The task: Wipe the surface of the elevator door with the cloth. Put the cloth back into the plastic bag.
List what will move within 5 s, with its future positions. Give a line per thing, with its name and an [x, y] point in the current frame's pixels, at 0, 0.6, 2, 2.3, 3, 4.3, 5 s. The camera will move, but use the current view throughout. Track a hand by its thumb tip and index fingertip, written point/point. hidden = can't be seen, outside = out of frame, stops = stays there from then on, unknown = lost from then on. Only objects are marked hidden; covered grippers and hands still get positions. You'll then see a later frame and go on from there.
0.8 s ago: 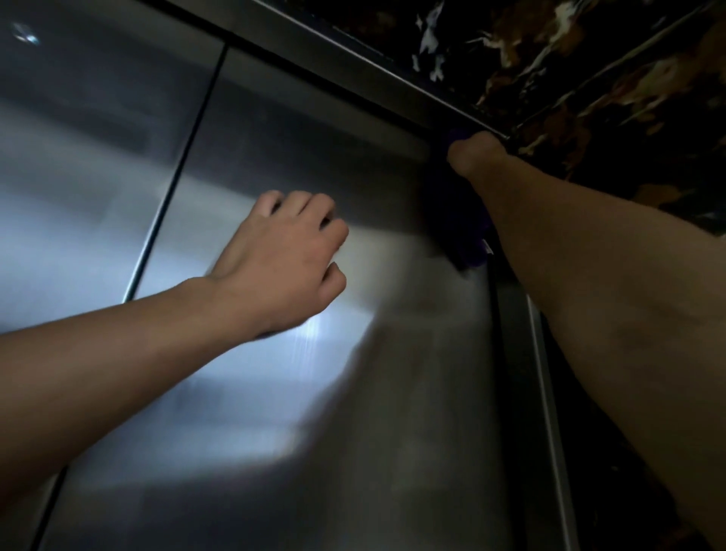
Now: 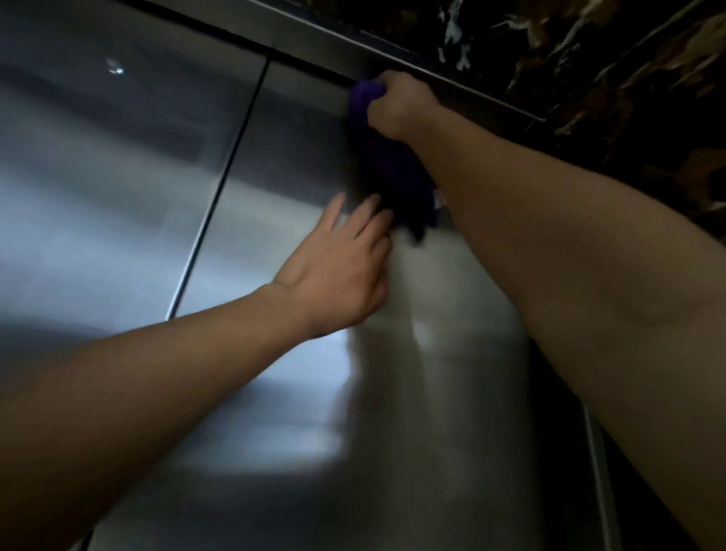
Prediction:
purple cloth: [391, 159] [327, 149] hidden hidden hidden hidden hidden
left hand: [378, 274]/[367, 240] [217, 242]/[220, 209] unknown
right hand: [372, 107]/[377, 97] [331, 110]/[332, 68] unknown

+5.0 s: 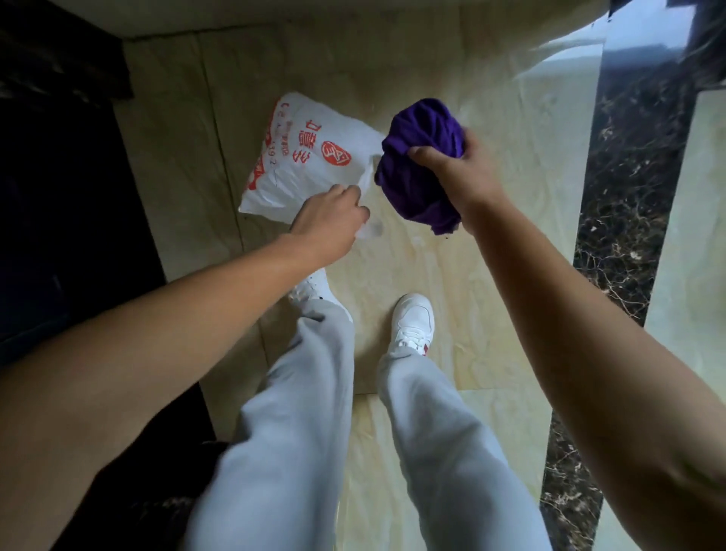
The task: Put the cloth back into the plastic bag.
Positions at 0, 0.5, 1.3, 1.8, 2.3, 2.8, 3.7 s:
purple cloth: [420, 162] [411, 205] [351, 194] [326, 17] outside outside [290, 15]
white plastic bag with red print: [312, 159] [326, 114] [225, 67] [310, 53] outside outside outside
left hand: [344, 223]/[356, 212] [263, 175]/[282, 149] [308, 215]/[280, 208] outside unknown
right hand: [411, 152]/[437, 133] [390, 204]/[379, 154] [281, 158]/[286, 180] [407, 76]/[426, 85] outside outside outside

